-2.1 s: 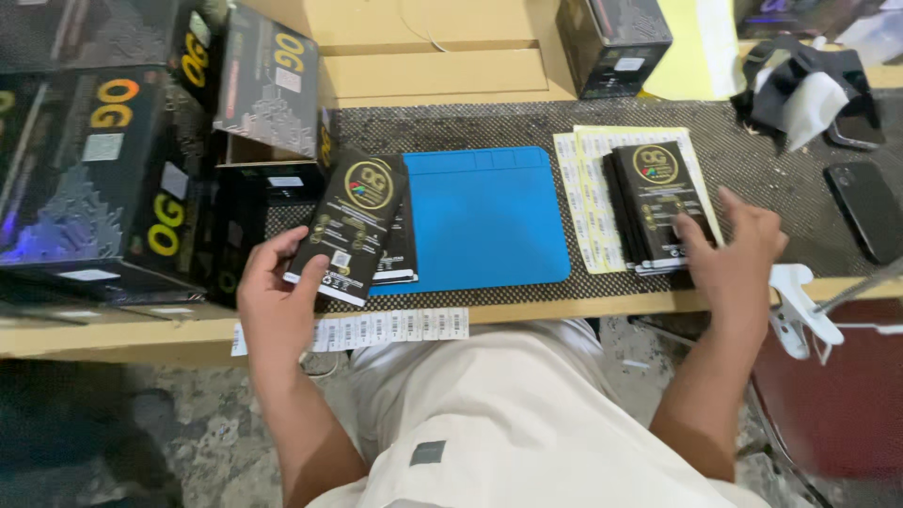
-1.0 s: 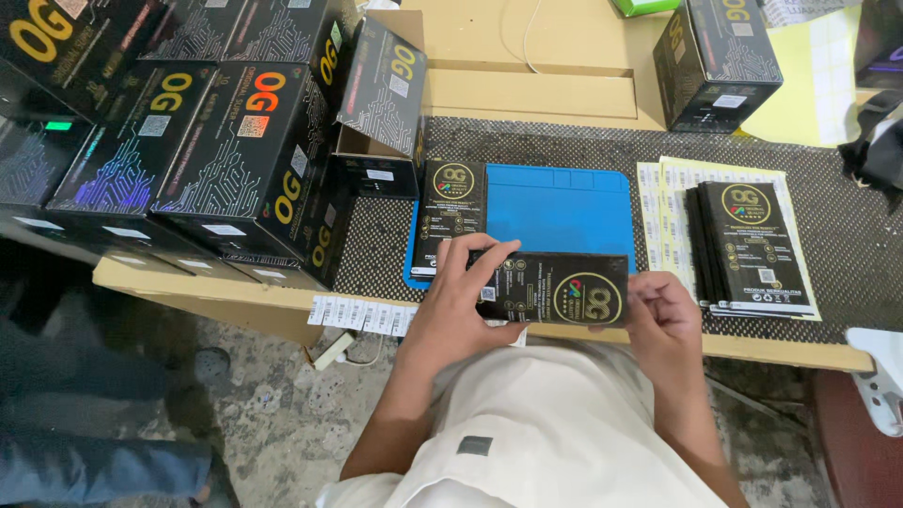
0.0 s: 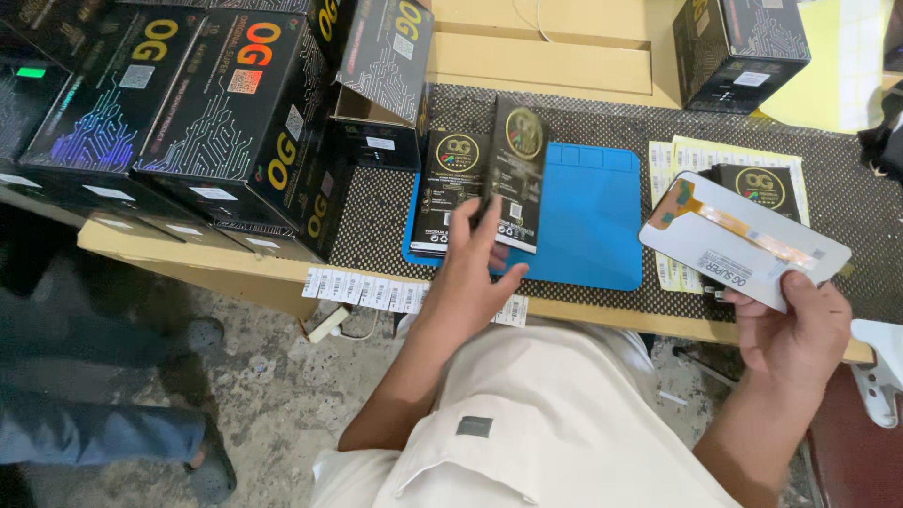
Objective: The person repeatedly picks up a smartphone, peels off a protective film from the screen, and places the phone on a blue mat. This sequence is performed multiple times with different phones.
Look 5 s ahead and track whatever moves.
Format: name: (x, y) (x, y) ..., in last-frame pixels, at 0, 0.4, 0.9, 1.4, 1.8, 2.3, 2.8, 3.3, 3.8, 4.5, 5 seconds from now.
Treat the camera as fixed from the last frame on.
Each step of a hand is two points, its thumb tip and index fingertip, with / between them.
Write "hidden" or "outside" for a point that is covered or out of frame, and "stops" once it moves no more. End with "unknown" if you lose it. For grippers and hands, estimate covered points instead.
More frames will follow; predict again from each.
phone screen with orange flex cable: (744, 243) (691, 258) (608, 196) (556, 159) (561, 168) (568, 166) (567, 158) (482, 126) (557, 152) (574, 156) (576, 158)
left hand: (524, 273)/(500, 202) (542, 269)/(533, 233) (560, 328)/(610, 245) (544, 299)/(588, 191) (546, 266)/(605, 197) (558, 260)/(607, 188) (562, 242)/(600, 177) (502, 205)/(490, 129) (552, 215)/(571, 181) (557, 227)/(576, 199) (557, 228)/(579, 197)
right hand: (793, 286)/(779, 264) (749, 271)/(734, 259) (692, 195)/(675, 190) (553, 301)/(551, 314) (567, 288)/(573, 328) (547, 289)/(550, 301) (551, 285)/(551, 298) (552, 336)/(541, 305) (582, 318)/(589, 301) stops

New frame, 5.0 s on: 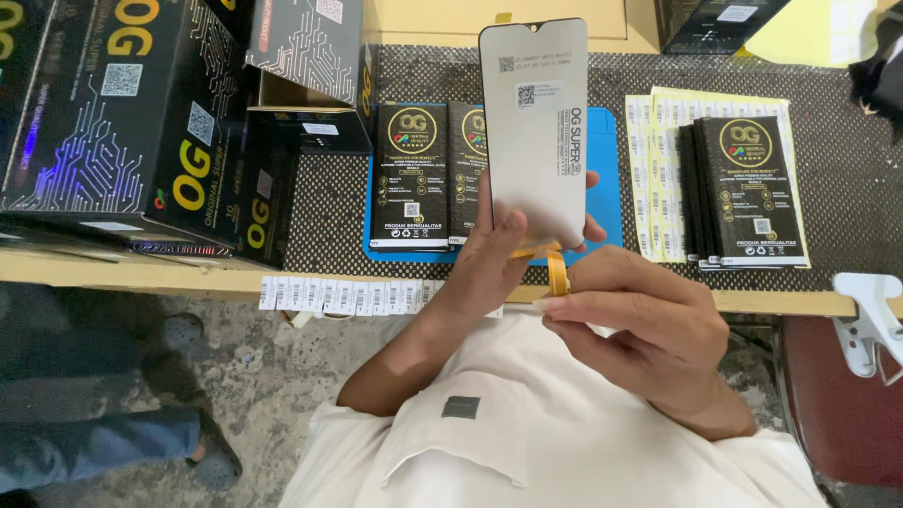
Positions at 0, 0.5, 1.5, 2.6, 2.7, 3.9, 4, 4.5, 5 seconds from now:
phone screen with orange flex cable: (535, 135) (534, 138) (528, 147) (560, 172) (569, 182) (602, 234) (592, 214) (557, 179) (570, 170)
left hand: (519, 221)/(544, 176) (518, 223)/(543, 178) (524, 230)/(491, 178) (550, 258)/(560, 201) (553, 273)/(568, 208) (563, 309)/(599, 229) (562, 290)/(575, 200) (538, 255)/(529, 168) (566, 279)/(590, 213)
right hand: (556, 322)/(556, 312) (555, 328)/(560, 309) (541, 257)/(588, 165) (586, 294)/(573, 268) (587, 297)/(575, 262) (662, 220)/(639, 123) (664, 195)/(648, 110) (605, 173)/(632, 111) (577, 182)/(541, 141)

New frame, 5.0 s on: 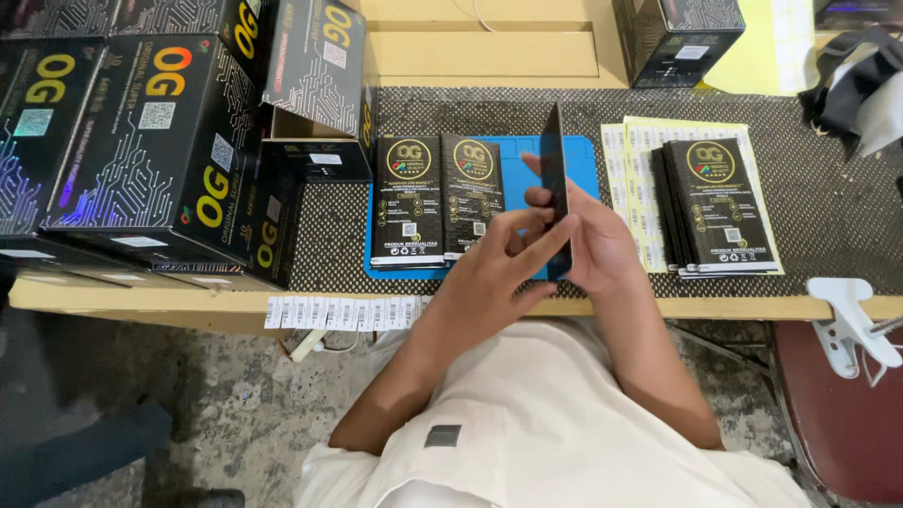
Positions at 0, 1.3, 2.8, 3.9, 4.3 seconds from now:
phone screen with orange flex cable: (556, 190) (532, 244) (581, 208) (582, 172) (570, 152)
clear printed protective film: hidden hidden hidden (582, 172) (554, 167)
left hand: (559, 291)/(575, 225) (555, 296)/(561, 285) (542, 279)/(565, 278) (527, 261)/(531, 238) (529, 254)/(524, 219)
right hand: (563, 202)/(530, 167) (538, 269)/(502, 192) (573, 214)/(580, 179) (686, 136)/(688, 139) (588, 165)/(594, 183)

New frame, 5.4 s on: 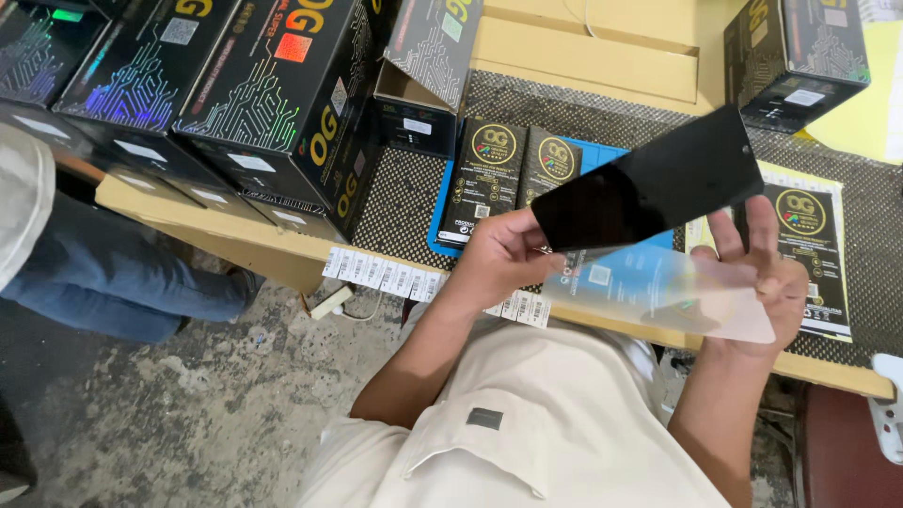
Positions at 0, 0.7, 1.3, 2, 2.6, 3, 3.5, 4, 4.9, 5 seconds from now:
phone screen with orange flex cable: (648, 182) (646, 220) (627, 222) (632, 235) (624, 236) (624, 238) (619, 233) (607, 244) (595, 287) (592, 285)
clear printed protective film: (656, 294) (645, 299) (603, 301) (598, 312) (588, 311) (597, 307) (606, 293) (607, 244) (595, 287) (592, 285)
left hand: (569, 270)/(578, 223) (554, 269)/(563, 232) (527, 250)/(524, 196) (526, 256)/(527, 204) (521, 251)/(519, 197) (522, 256)/(525, 197) (519, 251)/(524, 197) (525, 273)/(545, 207) (515, 254)/(546, 229) (515, 245)/(540, 228)
right hand: (757, 299)/(754, 311) (752, 312)/(743, 307) (712, 321)/(706, 317) (712, 335)/(703, 331) (707, 339)/(701, 333) (714, 335)/(707, 327) (714, 319)/(709, 310) (709, 292)/(722, 269) (676, 356)/(687, 332) (671, 355)/(688, 340)

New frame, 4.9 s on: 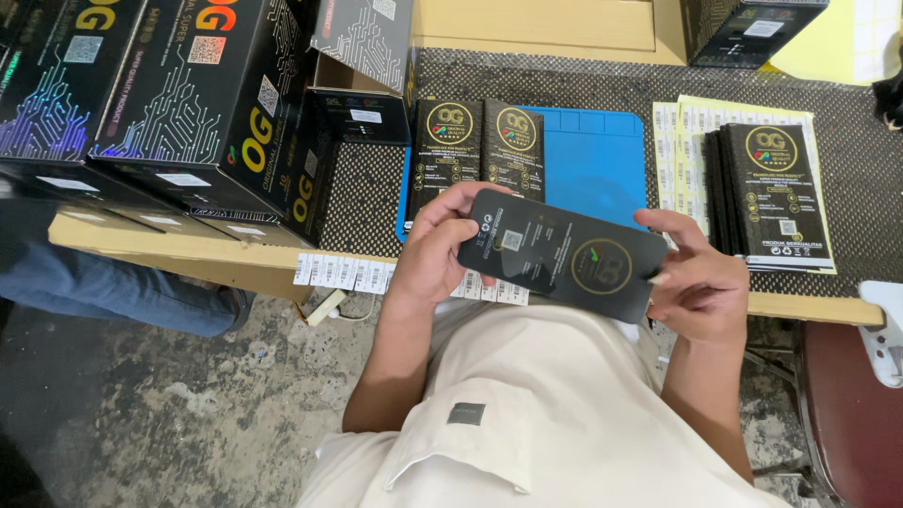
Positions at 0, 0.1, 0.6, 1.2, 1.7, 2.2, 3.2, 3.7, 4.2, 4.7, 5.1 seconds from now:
phone screen with orange flex cable: (562, 255) (558, 254) (569, 250) (585, 249) (587, 252) (599, 269) (571, 142) (555, 149) (583, 158) (578, 164) (570, 184)
clear printed protective film: (562, 255) (558, 254) (569, 244) (585, 235) (590, 228) (619, 264) (571, 142) (555, 149) (583, 158) (578, 164) (570, 184)
left hand: (478, 233)/(505, 203) (476, 224)/(499, 204) (488, 218)/(504, 207) (503, 233)/(515, 225) (504, 240)/(516, 231) (525, 253)/(538, 239) (513, 228)/(498, 201) (550, 238)/(536, 193) (575, 247)/(570, 201) (573, 254)/(568, 204) (559, 267)/(552, 215)
right hand: (652, 313)/(658, 288) (647, 312)/(658, 295) (655, 280)/(658, 285) (689, 231)/(684, 227) (701, 228)/(696, 226) (747, 297)/(732, 290) (738, 163)/(724, 114) (558, 257)/(560, 215) (570, 251)/(572, 237) stops

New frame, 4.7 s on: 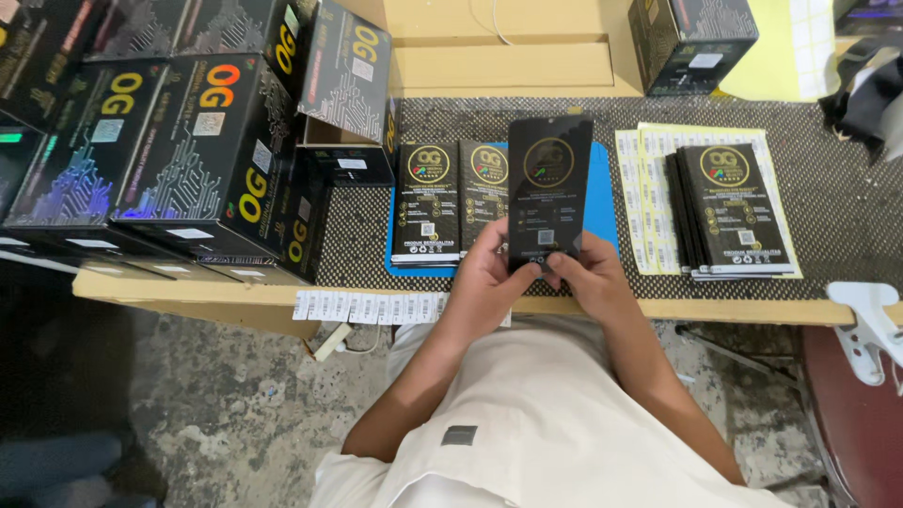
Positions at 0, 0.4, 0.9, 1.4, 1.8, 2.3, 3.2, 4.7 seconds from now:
phone screen with orange flex cable: (547, 193) (541, 212) (534, 233) (556, 226) (562, 224) (490, 219) (492, 241) (486, 205)
clear printed protective film: (547, 193) (541, 212) (534, 233) (556, 226) (562, 224) hidden hidden hidden
small white barcode sticker: (505, 319) (505, 319) (505, 319) (505, 319) (505, 319) (505, 319) (557, 297) (492, 318)
left hand: (548, 276)/(540, 230) (536, 288)/(526, 241) (529, 309)/(518, 264) (539, 304)/(534, 255) (558, 283)/(528, 219) (499, 268)/(505, 237) (486, 319)/(516, 267) (504, 278)/(508, 209)
right hand: (552, 264)/(550, 265) (551, 270)/(547, 264) (544, 273)/(540, 264) (559, 264)/(559, 242) (558, 259)/(557, 237) (541, 326)/(540, 269) (561, 329)/(562, 297) (538, 328)/(564, 250)

